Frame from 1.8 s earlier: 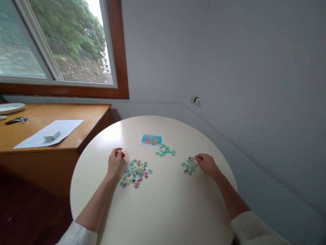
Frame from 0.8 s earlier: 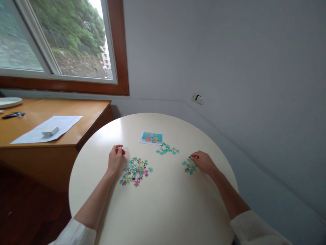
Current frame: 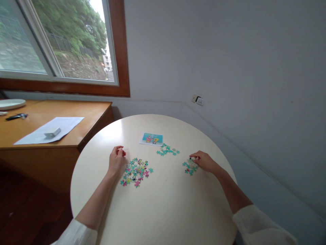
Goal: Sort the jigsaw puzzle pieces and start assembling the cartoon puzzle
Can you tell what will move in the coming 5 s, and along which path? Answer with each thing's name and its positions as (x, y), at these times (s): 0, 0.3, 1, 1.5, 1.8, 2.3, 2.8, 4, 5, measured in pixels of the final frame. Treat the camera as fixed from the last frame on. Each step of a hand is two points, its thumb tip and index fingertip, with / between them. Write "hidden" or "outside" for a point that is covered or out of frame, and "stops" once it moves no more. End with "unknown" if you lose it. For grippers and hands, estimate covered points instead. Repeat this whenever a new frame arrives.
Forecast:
black and white patterned puzzle piece: (192, 159) (190, 158) (159, 165) (149, 166) (149, 166) (149, 166) (149, 166) hidden hidden
teal and pink puzzle piece: hidden hidden hidden hidden (189, 165) (172, 170) (172, 172) (149, 172) (150, 171)
right hand: (194, 160)/(190, 157) (193, 155)/(191, 155) (158, 170)/(158, 168) (188, 164)/(184, 159) (191, 165)/(189, 164) (173, 170)/(172, 172) (178, 175)/(170, 169) (148, 179)/(146, 167) (151, 183)/(152, 166)

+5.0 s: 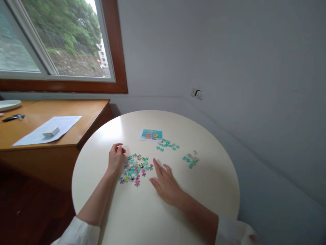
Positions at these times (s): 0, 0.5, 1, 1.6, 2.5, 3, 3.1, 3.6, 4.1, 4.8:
pale gray-backed puzzle piece: (195, 152) (196, 152) (189, 147) (176, 144) stops
gray and teal puzzle piece: hidden hidden hidden hidden (193, 149) (192, 149) (192, 149) (153, 162) stops
teal puzzle piece: hidden hidden hidden hidden hidden hidden hidden hidden (196, 159) (196, 153)
right hand: (152, 178)/(152, 161) (192, 157)/(190, 155) (191, 147)/(189, 149) (185, 145)/(183, 141) (194, 148)/(191, 150) (196, 149)/(192, 149) (194, 150)/(191, 150) (156, 165)/(154, 161) (196, 160)/(194, 161) (198, 152)/(195, 152)

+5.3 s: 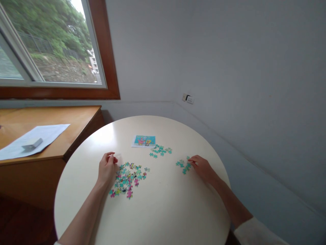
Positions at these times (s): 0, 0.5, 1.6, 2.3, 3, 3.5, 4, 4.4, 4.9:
bunch of teal puzzle pieces: (183, 165) (183, 165) (183, 165) (174, 155) (169, 149) (169, 148) (165, 148) stops
left hand: (114, 155)/(116, 154) (113, 155)/(115, 154) (113, 156)/(115, 154) (114, 156)/(116, 154) (126, 157)/(127, 154) stops
right hand: (191, 162)/(186, 162) (191, 162)/(188, 163) (197, 162)/(193, 164) (172, 158)/(175, 150) (156, 149)/(155, 145) (143, 144)/(142, 142) (156, 146)/(158, 140) (165, 151)/(170, 144) (148, 166)/(150, 152)

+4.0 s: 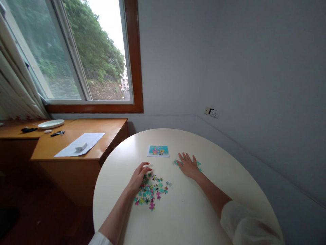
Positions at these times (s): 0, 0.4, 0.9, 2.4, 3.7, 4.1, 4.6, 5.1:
pile of multicolored puzzle pieces: (151, 190) (151, 190) (152, 191) (158, 178) stops
left hand: (147, 165)/(150, 165) (148, 166)/(151, 165) (148, 166)/(149, 164) (156, 185)/(153, 173) (151, 193)/(153, 185) (150, 193)/(153, 185) (150, 193)/(152, 184) (152, 196)/(156, 189)
right hand: (178, 161)/(179, 154) (187, 167)/(192, 160) (170, 180)/(172, 166) (167, 183)/(165, 173) (165, 169)/(164, 174) (172, 174)/(173, 180) (172, 175)/(175, 182) (170, 181)/(167, 178)

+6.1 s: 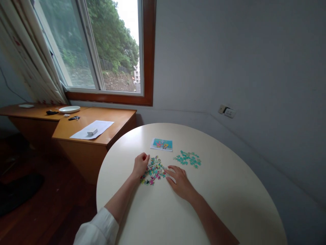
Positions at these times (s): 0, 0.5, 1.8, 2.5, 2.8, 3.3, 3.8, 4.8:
pink and blue puzzle piece: hidden hidden hidden hidden (161, 181) (159, 183) (161, 180) (172, 170)
left hand: (149, 154)/(146, 161) (150, 158)/(149, 161) (152, 166)/(152, 167) (155, 168)/(157, 166) (153, 166)/(156, 165) (156, 162)/(154, 160) stops
right hand: (168, 178)/(163, 171) (169, 176)/(165, 169) (169, 175)/(165, 171) (160, 185)/(156, 179) (160, 186)/(157, 184) (159, 187)/(157, 184) (163, 178)/(161, 181) (173, 167)/(173, 165)

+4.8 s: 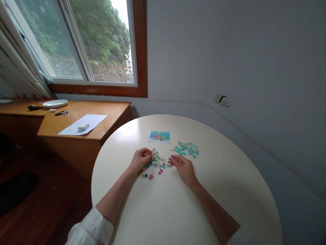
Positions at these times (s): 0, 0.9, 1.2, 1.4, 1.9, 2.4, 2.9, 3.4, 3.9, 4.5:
pile of multicolored puzzle pieces: (154, 164) (157, 163) (150, 160) stops
pink and blue puzzle piece: (171, 162) (175, 160) (177, 158) (175, 158) (178, 159) (178, 159) (176, 162) (177, 163) (176, 160) (173, 157)
pink puzzle piece: (160, 171) (160, 171) (163, 169) (165, 167) (169, 163) (172, 159) (174, 163) (174, 162) (173, 160) (170, 157)
left hand: (154, 156)/(152, 154) (157, 160)/(160, 158) (170, 180)/(177, 173) (163, 170)/(168, 172) unknown
right hand: (171, 159)/(171, 157) (173, 157)/(175, 156) (175, 156)/(175, 153) (175, 156)/(175, 153) (175, 156)/(177, 156) (177, 155)/(178, 158) (175, 156)/(176, 163) (177, 154)/(177, 165) (175, 156)/(175, 159) (171, 159)/(173, 156)

